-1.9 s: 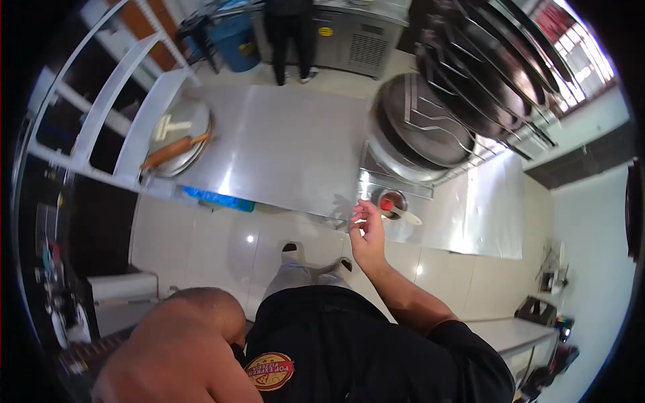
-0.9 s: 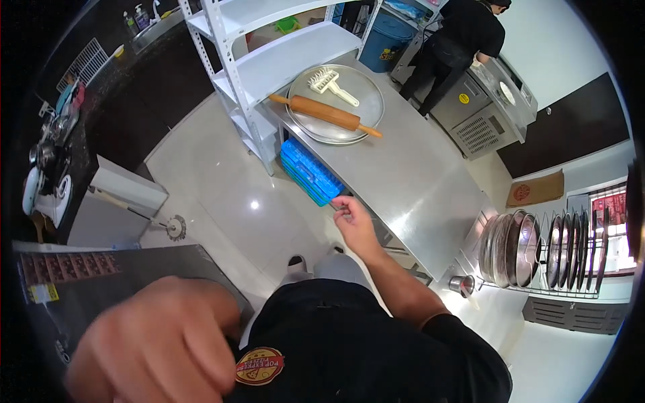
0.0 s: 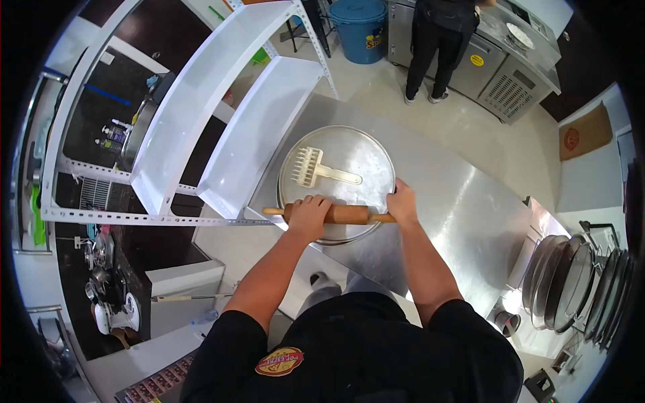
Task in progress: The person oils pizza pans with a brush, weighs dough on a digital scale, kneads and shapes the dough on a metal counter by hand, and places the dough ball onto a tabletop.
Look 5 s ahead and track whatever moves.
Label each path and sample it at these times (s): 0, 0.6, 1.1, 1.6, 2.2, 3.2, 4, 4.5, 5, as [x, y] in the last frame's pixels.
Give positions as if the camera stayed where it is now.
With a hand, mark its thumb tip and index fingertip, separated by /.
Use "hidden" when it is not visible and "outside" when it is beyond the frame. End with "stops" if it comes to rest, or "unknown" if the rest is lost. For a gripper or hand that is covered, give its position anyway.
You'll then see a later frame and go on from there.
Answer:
wooden rolling pin: [329, 214] [358, 220] [279, 173] [272, 166] stops
white spiked dough docker: [321, 169] [405, 208] [346, 188] [304, 169] stops
round silver pizza pan: [337, 182] [410, 219] [410, 219] [410, 219] [409, 219] [472, 389] [523, 388] [558, 330] [563, 300]
stained round silver pizza pan: hidden hidden hidden hidden [409, 224] [469, 386] outside [545, 360] [557, 336]
left hand: [319, 223]/[328, 202] [337, 241]/[338, 213] [275, 191]/[268, 178] [290, 189]/[289, 178] [359, 197]/[363, 189] [437, 378]/[458, 367] [522, 379]/[530, 373] [547, 341]/[554, 329] [550, 321]/[552, 309]
right hand: [393, 193]/[390, 182] [437, 227]/[444, 207] [356, 210]/[363, 197] [320, 193]/[332, 186] [413, 278]/[430, 279] outside outside [533, 380]/[536, 378] [541, 365]/[541, 361]

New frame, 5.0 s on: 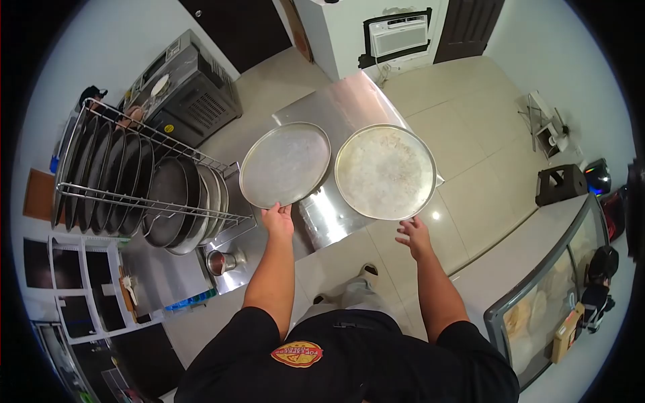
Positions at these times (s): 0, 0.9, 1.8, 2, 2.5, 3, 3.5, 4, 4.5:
small steel oil cup: [221, 263] [221, 263] [223, 259] [228, 262] [256, 254] [283, 231] [267, 250] [231, 281] [197, 299]
red silicone brush with clear handle: [226, 263] [226, 263] [226, 267] [236, 258] [256, 253] [300, 223] [275, 236] [227, 277] [193, 292]
left hand: [277, 203]/[267, 194] [284, 280]/[280, 262] [230, 268]/[209, 253] [234, 271]/[215, 254] [262, 269]/[245, 245] [297, 247]/[260, 218] [278, 269]/[244, 238] [239, 301]/[210, 270] [206, 316]/[180, 289]
right hand: [405, 221]/[406, 216] [270, 247]/[255, 256] [218, 273]/[222, 267] [226, 264]/[232, 260] [244, 260]/[249, 254] [302, 224]/[304, 222] [277, 235]/[277, 231] [214, 286]/[215, 281] [178, 297]/[183, 294]

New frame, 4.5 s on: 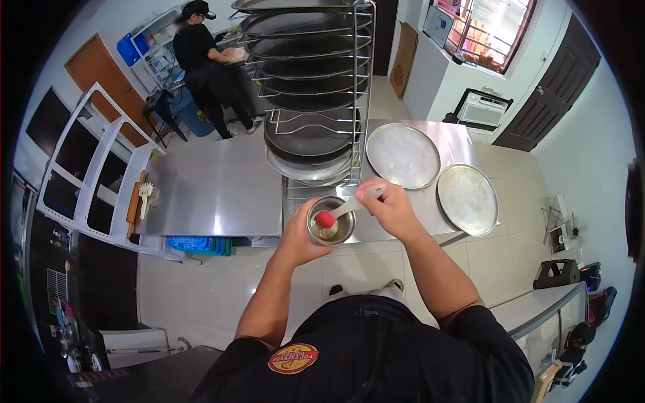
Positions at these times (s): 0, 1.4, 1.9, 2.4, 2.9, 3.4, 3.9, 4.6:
small steel oil cup: [331, 221] [469, 207] [474, 187] [470, 155] [493, 157] [495, 171] [481, 174] [439, 191]
red silicone brush with clear handle: [346, 208] [496, 204] [499, 177] [491, 147] [508, 152] [517, 161] [502, 166] [463, 181]
left hand: [332, 244]/[323, 200] [460, 229]/[459, 189] [464, 205]/[467, 171] [465, 172]/[461, 142] [496, 172]/[483, 148] [494, 185]/[486, 158] [484, 189]/[474, 163] [451, 198]/[431, 184]
right hand: [357, 196]/[358, 198] [499, 194]/[494, 197] [496, 181]/[492, 179] [493, 143]/[489, 146] [509, 144]/[504, 147] [514, 159]/[509, 160] [500, 165]/[495, 166] [472, 169]/[468, 175]

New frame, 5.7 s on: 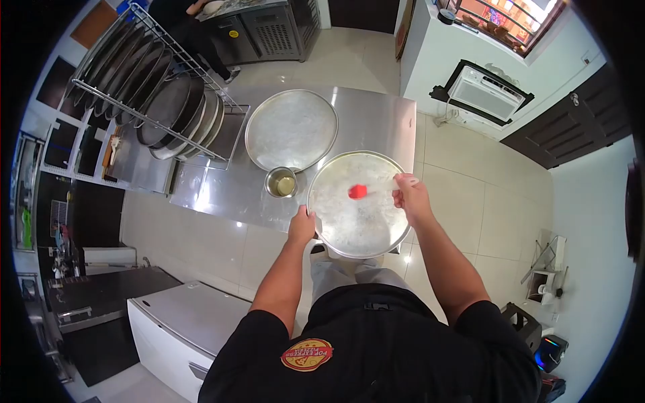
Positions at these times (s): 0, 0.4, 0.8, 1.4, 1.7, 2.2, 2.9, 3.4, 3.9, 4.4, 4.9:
small steel oil cup: [281, 182] [281, 182] [281, 182] [281, 182] [281, 182] [281, 182] [281, 182] [281, 182] [281, 182] [273, 180] [250, 145]
red silicone brush with clear handle: [376, 187] [375, 179] [366, 170] [393, 171] [338, 181] [346, 183] [404, 197] [382, 210] [312, 171] [274, 174] [277, 121]
left hand: [314, 213]/[308, 210] [316, 208]/[316, 210] [315, 210]/[316, 212] [316, 211]/[316, 212] [316, 210]/[316, 211] [316, 208]/[317, 210] [314, 208]/[315, 210] [314, 211]/[313, 212] [282, 214]/[286, 215] [258, 182]/[262, 173] [236, 152]/[238, 145]
right hand: [398, 176]/[392, 180] [384, 164]/[385, 169] [374, 168]/[377, 171] [388, 170]/[393, 173] [349, 169]/[350, 176] [355, 174]/[357, 179] [393, 191]/[398, 193] [378, 192]/[383, 194] [323, 159]/[324, 161] [276, 163]/[282, 164] [300, 111]/[295, 114]

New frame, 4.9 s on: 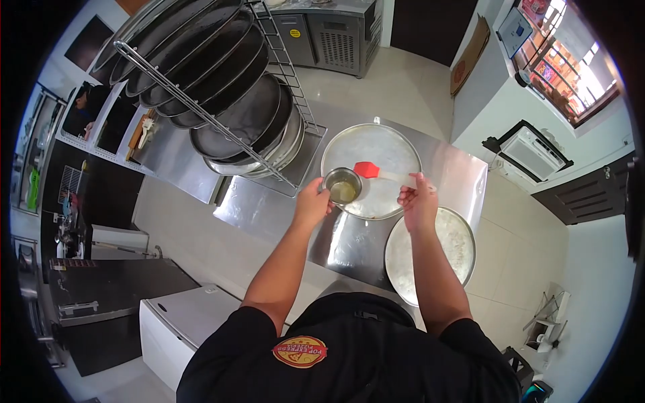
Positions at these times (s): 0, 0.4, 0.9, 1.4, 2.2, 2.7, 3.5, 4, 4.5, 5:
small steel oil cup: [342, 186] [313, 199] stops
red silicone brush with clear handle: [388, 175] [376, 174] [395, 166] [389, 170] [412, 173] [421, 172] [383, 187] [315, 200] [320, 200] [330, 196]
left hand: [325, 192]/[325, 181] [302, 207]/[302, 202] [348, 225]/[349, 210] [356, 226]/[355, 203] [361, 229]/[355, 204] [361, 229]/[355, 204] [356, 230]/[353, 206] [307, 253]/[307, 239] [297, 213]/[292, 203] [303, 203]/[300, 192]
right hand: [417, 174]/[408, 173] [385, 171]/[384, 173] [397, 163]/[396, 165] [390, 165]/[390, 167] [410, 164]/[411, 169] [420, 161]/[421, 165] [397, 181]/[394, 184] [317, 197]/[321, 194] [323, 199]/[323, 196] [339, 192]/[337, 191]

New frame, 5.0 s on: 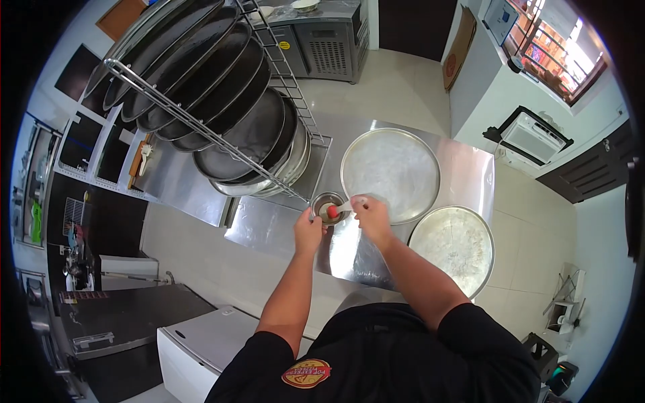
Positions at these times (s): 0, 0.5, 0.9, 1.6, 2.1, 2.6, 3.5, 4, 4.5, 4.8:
small steel oil cup: [329, 209] [347, 179] [325, 197] stops
red silicone brush with clear handle: [346, 208] [391, 170] [398, 173] [381, 174] [380, 159] [381, 171] [466, 198] [489, 234] [491, 239] [463, 280]
left hand: [318, 217]/[313, 206] [333, 189]/[333, 180] [316, 208]/[315, 201] [376, 238]/[377, 214] [378, 242]/[379, 214] [378, 240]/[379, 214] [391, 234]/[389, 217] [408, 255]/[404, 256] [403, 259]/[398, 258] [400, 261]/[394, 256]
right hand: [354, 202]/[352, 201] [423, 173]/[413, 170] [415, 168]/[410, 167] [395, 165]/[392, 167] [393, 154]/[390, 155] [392, 168]/[391, 167] [483, 203]/[478, 202] [497, 234]/[494, 233] [497, 239]/[495, 239] [475, 271]/[472, 272]

